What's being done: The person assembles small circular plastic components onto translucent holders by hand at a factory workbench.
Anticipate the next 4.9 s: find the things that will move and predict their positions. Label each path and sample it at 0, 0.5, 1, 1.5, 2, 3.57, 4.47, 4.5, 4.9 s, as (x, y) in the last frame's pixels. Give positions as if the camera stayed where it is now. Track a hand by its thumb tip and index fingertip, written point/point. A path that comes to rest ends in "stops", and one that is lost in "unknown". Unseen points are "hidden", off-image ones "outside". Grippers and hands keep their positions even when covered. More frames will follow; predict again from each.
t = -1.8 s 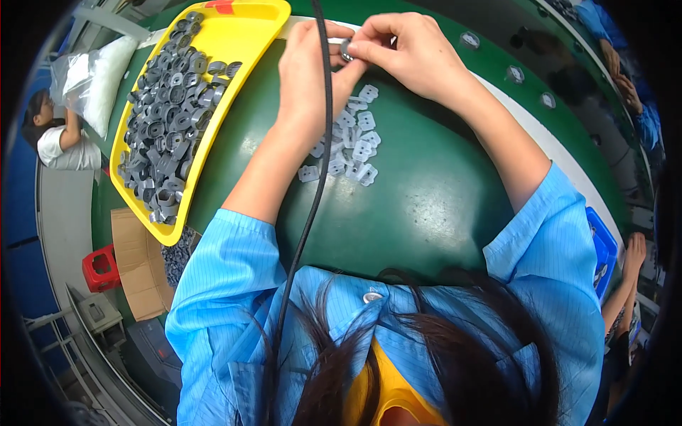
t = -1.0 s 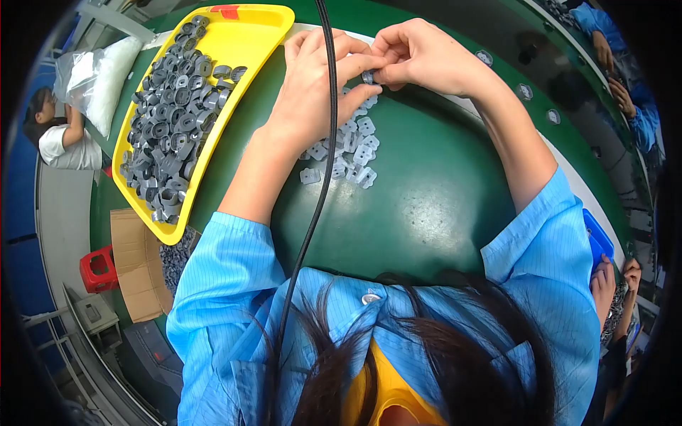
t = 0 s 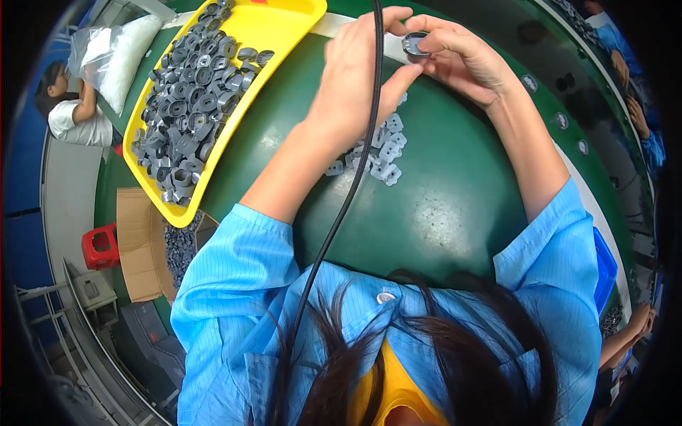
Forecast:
gray circular plastic component: (416, 45) (486, 62) (553, 92) stops
gray circular plastic component: hidden hidden hidden (251, 64) (272, 27) (389, 54) (476, 37) stops
translucent plastic holder: hidden (395, 99) (403, 63) (397, 67) (397, 48) (392, 56) hidden hidden hidden
left hand: (404, 59)/(398, 17) (273, 73)/(265, 50) (287, 50)/(277, 41) (254, 67)/(256, 45) (305, 34)/(290, 9) (400, 70)/(385, 49) (328, 26)/(340, 28) (336, 31)/(344, 32) (381, 58)/(368, 37)
right hand: (418, 40)/(402, 31) (441, 22)/(438, 15) (416, 66)/(397, 54) (398, 72)/(405, 63) (398, 52)/(399, 50) (402, 65)/(397, 48) (413, 55)/(418, 45) (398, 70)/(404, 60) (411, 64)/(417, 55)

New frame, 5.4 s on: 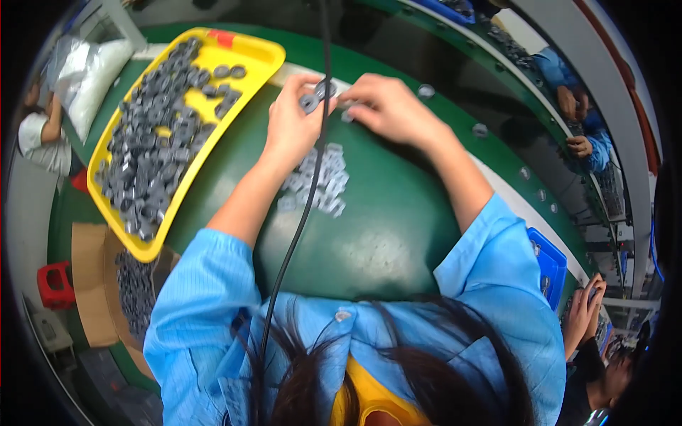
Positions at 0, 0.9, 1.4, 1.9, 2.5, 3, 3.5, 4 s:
gray circular plastic component: (325, 89) (333, 90) (335, 95) (352, 105) (342, 96) (356, 110) (341, 105) (388, 85)
gray circular plastic component: (308, 102) (311, 104) (317, 105) (333, 112) (322, 108) (332, 114) (314, 124) (307, 87)
translucent plastic holder: (347, 114) (340, 84) (338, 94) (352, 105) hidden hidden hidden hidden
left hand: (333, 101)/(315, 83) (337, 104)/(323, 83) (342, 105)/(329, 86) (348, 114)/(344, 91) (342, 107)/(336, 83) (352, 122)/(351, 96) (328, 86)/(340, 84) (299, 77)/(309, 78)
right hand: (352, 116)/(345, 107) (343, 83)/(345, 84) (340, 88)/(342, 81) (352, 100)/(348, 100) (346, 96)/(353, 93) (358, 106)/(355, 103) (346, 108)/(345, 95) (386, 85)/(390, 75)

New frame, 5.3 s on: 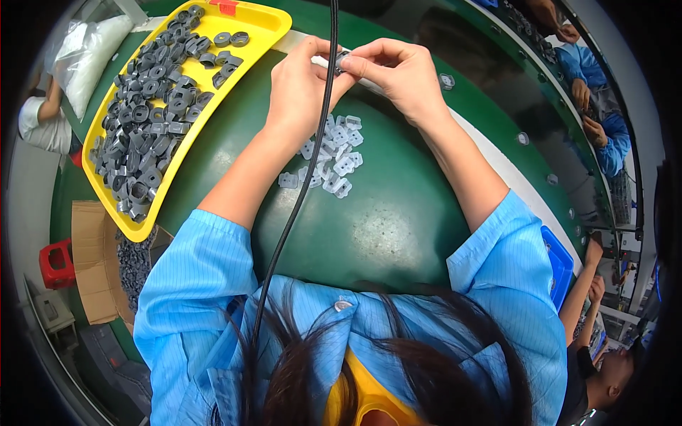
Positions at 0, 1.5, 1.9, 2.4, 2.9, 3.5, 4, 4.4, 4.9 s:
gray circular plastic component: (341, 63) (373, 67) (433, 88) (512, 132) stops
gray circular plastic component: hidden hidden (312, 57) (334, 66) (343, 66) (357, 80) (368, 77) (413, 54) (467, 82)
translucent plastic holder: hidden hidden (319, 100) (369, 84) (350, 62) (361, 76) hidden hidden hidden
left hand: (354, 75)/(332, 59) (339, 84)/(341, 37) (312, 48)/(314, 45) (346, 78)/(338, 51) (354, 79)/(341, 57) (366, 90)/(357, 61) (377, 90)/(371, 56) (247, 50)/(234, 34) (254, 46)/(241, 37)
right hand: (347, 63)/(349, 61) (381, 59)/(372, 52) (391, 62)/(396, 53) (370, 95)/(367, 90) (356, 64)/(355, 63) (364, 67)/(358, 66) (375, 69)/(364, 57) (410, 54)/(413, 45) (358, 92)/(326, 81)

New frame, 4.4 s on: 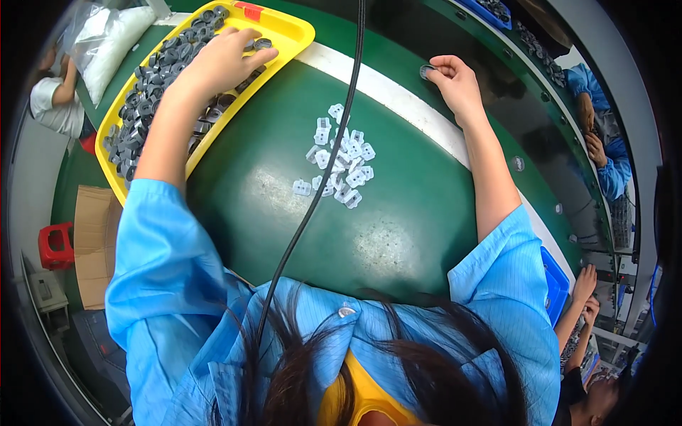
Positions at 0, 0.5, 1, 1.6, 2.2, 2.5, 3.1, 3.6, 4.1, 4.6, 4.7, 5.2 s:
gray circular plastic component: (427, 72) (476, 106) stops
gray circular plastic component: hidden (254, 47) (347, 75) (338, 54) (369, 71) (372, 82) (383, 87) (376, 84) (387, 90) hidden hidden hidden
gray circular plastic component: hidden (244, 49) (325, 78) (335, 81) (355, 94) (355, 102) (364, 84) (357, 79) (365, 83) (339, 71) (335, 71) (366, 79)
gray circular plastic component: hidden hidden hidden hidden (329, 99) (332, 105) hidden hidden (344, 91) (321, 81) (317, 81) (344, 86)
translucent plastic holder: (337, 112) (337, 112) (367, 101) (364, 107) (374, 105) (374, 105) (374, 105) (374, 105) (374, 105) (374, 105) (374, 105) (369, 77)
left hand: (270, 54)/(258, 38) (278, 52)/(266, 42) (353, 85)/(347, 60) (345, 67)/(339, 54) (355, 75)/(368, 71) (359, 75)/(367, 82) (359, 94)/(367, 71) (362, 93)/(359, 68) (373, 98)/(371, 74) (349, 86)/(336, 59) (344, 85)/(332, 56) (374, 95)/(358, 70)
right hand: (425, 72)/(428, 63) (373, 105)/(344, 92) (383, 107)/(371, 92) (373, 109)/(364, 101) (378, 71)/(375, 67) (376, 84)/(376, 77) (386, 86)/(381, 79) (375, 87)/(376, 71) (395, 85)/(381, 74) (417, 75)/(411, 59) (393, 96)/(374, 81) (378, 80)/(381, 78)

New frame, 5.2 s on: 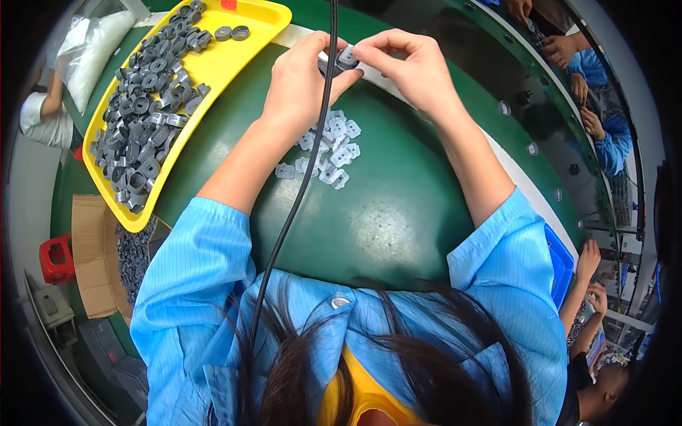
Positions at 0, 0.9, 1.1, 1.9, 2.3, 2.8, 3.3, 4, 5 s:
gray circular plastic component: (346, 59) (361, 71) (362, 85) (456, 115) (507, 141) stops
gray circular plastic component: (324, 67) hidden hidden (306, 59) (305, 42) (289, 198) (320, 29) (349, 51) (349, 51)
gray circular plastic component: hidden hidden hidden (294, 76) (292, 74) (256, 186) (282, 131) (321, 64) (333, 76)
translucent plastic holder: (347, 54) (362, 71) (363, 85) hidden hidden hidden hidden hidden hidden
translucent plastic holder: hidden hidden hidden hidden hidden hidden (350, 81) (359, 42) (350, 52)
left hand: (355, 74)/(337, 49) (363, 83)/(362, 57) (363, 95)/(368, 69) (312, 32)/(316, 48) (310, 37)/(316, 36) (288, 204)/(301, 186) (326, 43)/(321, 35) (359, 64)/(342, 34) (341, 35)/(354, 54)
right hand: (358, 57)/(362, 55) (368, 65)/(363, 62) (372, 82)/(366, 77) (390, 68)/(394, 50) (347, 140)/(342, 92) (379, 69)/(382, 69) (349, 78)/(372, 76) (365, 42)/(365, 40) (356, 54)/(360, 47)

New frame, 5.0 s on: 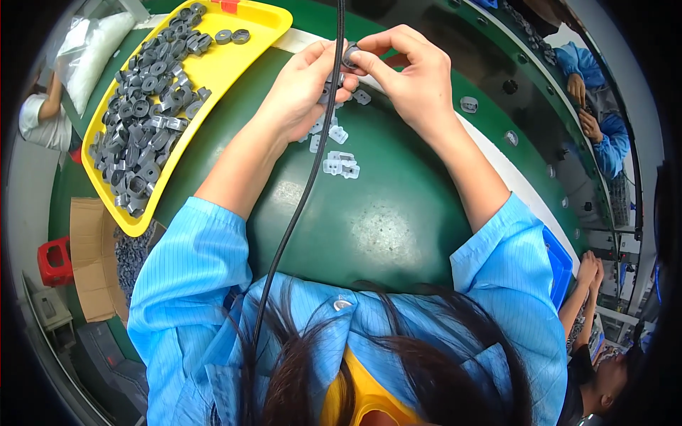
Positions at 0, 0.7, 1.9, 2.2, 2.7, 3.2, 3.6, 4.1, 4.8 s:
gray circular plastic component: (352, 56) (345, 55) (364, 82) (366, 63) (380, 81) (416, 53) (436, 66) (436, 66) hidden
gray circular plastic component: (335, 81) (333, 81) (329, 80) (328, 80) (344, 94) (317, 55) (327, 50) (348, 64) (366, 83)
translucent plastic holder: (352, 56) (351, 55) (362, 63) (365, 64) (388, 81) hidden hidden hidden hidden
translucent plastic holder: hidden hidden hidden hidden hidden (350, 85) (352, 89) (350, 63) (366, 83)
left hand: (343, 40)/(356, 59) (340, 41)/(356, 58) (369, 94)/(365, 68) (372, 83)/(359, 52) (368, 100)/(364, 59) (321, 47)/(319, 41) (338, 64)/(325, 41) (358, 77)/(348, 46) (366, 100)/(375, 72)
right hand: (358, 59)/(362, 51) (359, 51)/(360, 47) (367, 82)/(362, 74) (384, 51)/(369, 51) (385, 74)/(379, 71) (416, 49)/(423, 42) (357, 88)/(363, 79) (358, 64)/(363, 57) (371, 83)/(371, 76)

